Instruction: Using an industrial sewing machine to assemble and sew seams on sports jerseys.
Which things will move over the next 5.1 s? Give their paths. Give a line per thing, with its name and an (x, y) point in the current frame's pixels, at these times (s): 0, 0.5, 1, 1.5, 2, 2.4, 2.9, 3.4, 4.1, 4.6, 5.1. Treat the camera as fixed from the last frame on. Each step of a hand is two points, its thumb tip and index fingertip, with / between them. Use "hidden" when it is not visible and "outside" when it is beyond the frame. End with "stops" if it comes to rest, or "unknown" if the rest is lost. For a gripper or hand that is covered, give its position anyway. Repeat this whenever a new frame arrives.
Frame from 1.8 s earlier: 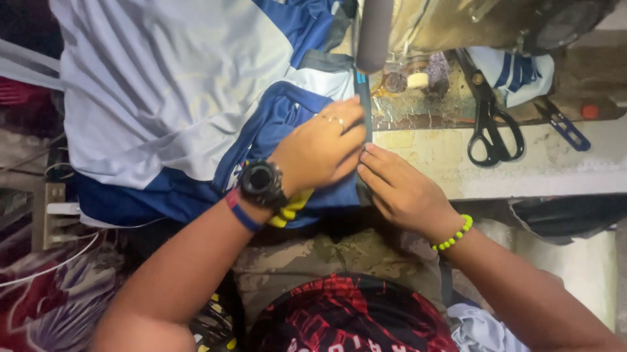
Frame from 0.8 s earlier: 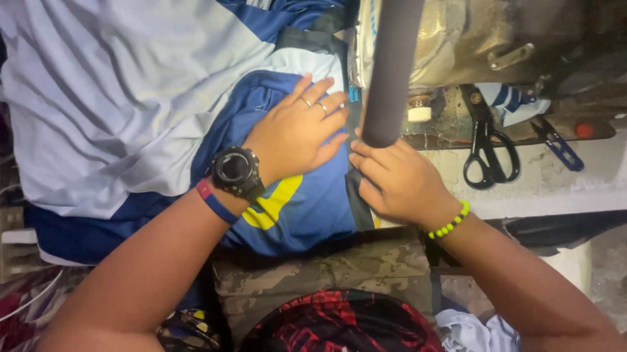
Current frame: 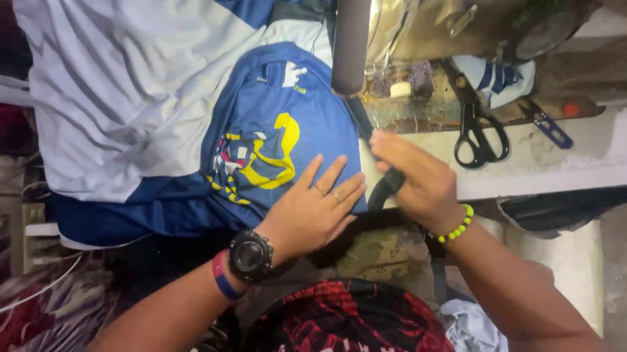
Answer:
blue and white sports jersey: (191, 112) (193, 116) (189, 118) (187, 114) (182, 106) (178, 106) (188, 115) (191, 117) (189, 107) stops
dark gray fabric binding strip: (370, 137) (352, 148) (352, 147) (352, 147) (350, 139) (349, 146) (355, 142) (353, 149) (351, 162) (356, 165) (353, 168)
left hand: (353, 210)/(366, 180) (351, 217)/(347, 206) (339, 143)/(343, 115) (335, 148)/(344, 119) (331, 118)/(340, 96) (328, 101)/(329, 81) (347, 200)/(358, 181) (343, 155)/(347, 128) (336, 128)/(342, 105) (335, 144)/(349, 121) (330, 141)/(345, 126)
right hand: (370, 169)/(368, 149) (354, 196)/(346, 176) (358, 193)/(347, 177) (355, 194)/(347, 178) (351, 166)/(344, 150) (356, 150)/(345, 131) (373, 171)/(357, 157) (361, 185)/(349, 172) (345, 153)/(350, 142) (364, 168)/(348, 153) (357, 159)/(349, 150)

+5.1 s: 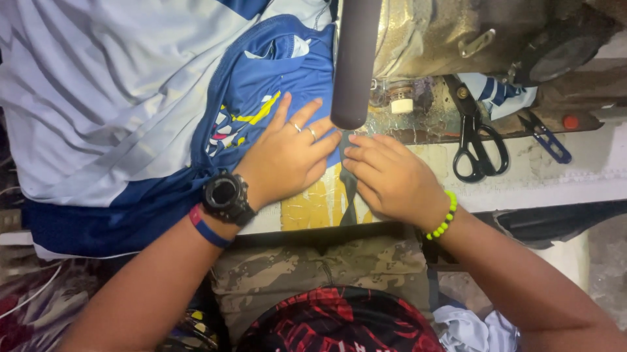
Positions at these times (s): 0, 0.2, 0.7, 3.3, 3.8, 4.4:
blue and white sports jersey: (171, 117) (168, 111) (166, 112) (138, 95) (123, 117) (135, 143)
dark gray fabric binding strip: (348, 178) (345, 168) (346, 165) (346, 159) (342, 180) (355, 208)
left hand: (324, 151)/(340, 135) (321, 125)/(333, 115) (323, 133)/(336, 125) (347, 117)/(336, 67) (234, 157)/(195, 119) (366, 270)/(366, 271)
right hand: (352, 171)/(344, 161) (348, 149)/(341, 140) (353, 168)/(341, 157) unknown

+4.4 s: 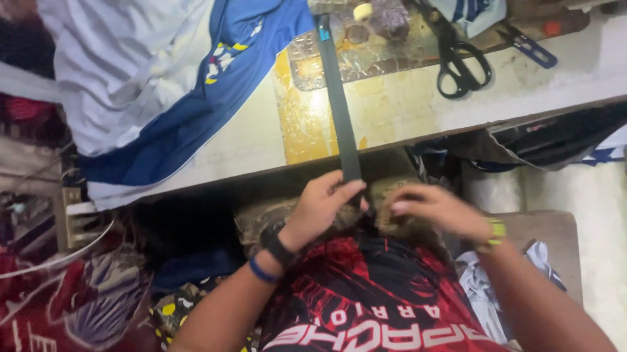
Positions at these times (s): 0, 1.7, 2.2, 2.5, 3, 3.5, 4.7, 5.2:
blue and white sports jersey: hidden (432, 331) (187, 133) (189, 122) (199, 117) (171, 150) (236, 257) (41, 277)
dark gray fabric binding strip: (341, 117) (322, 93) stops
left hand: (361, 177)/(363, 181) (304, 311)/(338, 266) (113, 112)/(80, 81) (161, 169)/(144, 156) (305, 186)/(286, 214) (86, 208)/(124, 212) (160, 290)/(173, 267) unknown

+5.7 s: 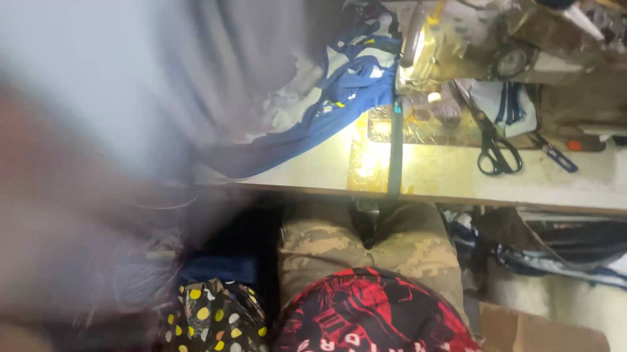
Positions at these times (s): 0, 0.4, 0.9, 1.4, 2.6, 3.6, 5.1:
blue and white sports jersey: (147, 78) (297, 116) (292, 106) (296, 106) (300, 106) (298, 111) (312, 114)
dark gray fabric binding strip: (396, 156) (396, 156) (396, 156) (413, 142) (405, 127) (406, 140) (411, 139)
left hand: (208, 274)/(225, 249) (387, 156)/(384, 142) (386, 150)/(381, 122) (400, 141)/(393, 112) (397, 133)/(397, 115) (395, 137)/(397, 112) (422, 190)/(413, 194)
right hand: (469, 67)/(382, 62) (363, 230)/(355, 219) (414, 219)/(411, 222) (423, 123)/(429, 110) (409, 126)/(399, 123) (420, 160)/(425, 156) (419, 163)/(412, 151)

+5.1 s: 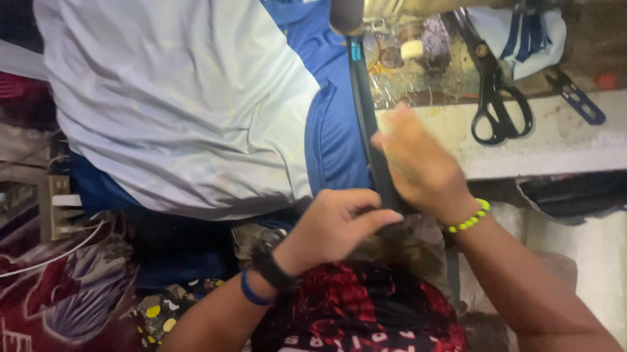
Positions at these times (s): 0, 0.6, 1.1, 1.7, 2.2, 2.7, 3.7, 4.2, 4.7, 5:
blue and white sports jersey: (206, 112) (207, 100) (206, 101) (199, 103) (202, 79) (192, 76) (201, 124) (202, 109) (198, 98) (196, 94)
dark gray fabric binding strip: (372, 142) (367, 128) (370, 127) (367, 127) (367, 147) (360, 134) (379, 148) (392, 144) (366, 139) (396, 130)
left hand: (393, 215)/(381, 217) (374, 192)/(362, 184) (370, 127)/(357, 101) (361, 136)/(357, 112) (348, 94)/(343, 79) (347, 61)/(343, 41) (364, 222)/(356, 188) (383, 166)/(380, 121) (383, 179)/(371, 195) (360, 112)/(346, 93)
right hand: (388, 163)/(377, 148) (392, 161)/(371, 157) (395, 176)/(374, 162) (381, 179)/(371, 163) (380, 126)/(362, 121) (364, 106)/(359, 92) (371, 193)/(355, 185) (371, 203)/(369, 195) (374, 147)/(374, 121) (387, 121)/(380, 107)

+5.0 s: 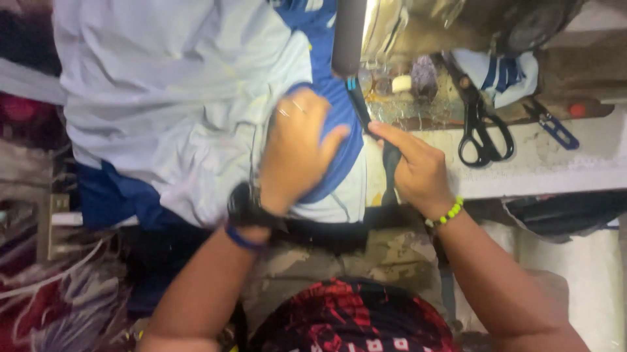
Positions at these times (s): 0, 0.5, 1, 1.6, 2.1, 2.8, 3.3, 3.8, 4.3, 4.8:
blue and white sports jersey: (201, 117) (203, 113) (199, 122) (198, 120) (196, 98) (189, 104) (196, 93) (199, 113) (195, 112) (198, 119)
dark gray fabric binding strip: (387, 152) (356, 143) (360, 164) (357, 154) (356, 139) (381, 158) (376, 147) (359, 136) (356, 137) (358, 141)
left hand: (354, 134)/(341, 117) (370, 187)/(359, 170) (354, 137)/(358, 117) (346, 138)/(350, 117) (342, 101)/(353, 83) (357, 184)/(367, 144) (357, 196)/(369, 166) (358, 199)/(362, 174) (358, 161)/(354, 145) (350, 155)/(354, 126)
right hand: (378, 143)/(372, 130) (367, 154)/(350, 144) (370, 165)/(353, 152) (365, 165)/(353, 152) (367, 133)/(354, 121) (388, 150)/(374, 143) (382, 152)/(369, 146) (381, 156)/(361, 149) (370, 175)/(353, 164) (363, 176)/(354, 164)

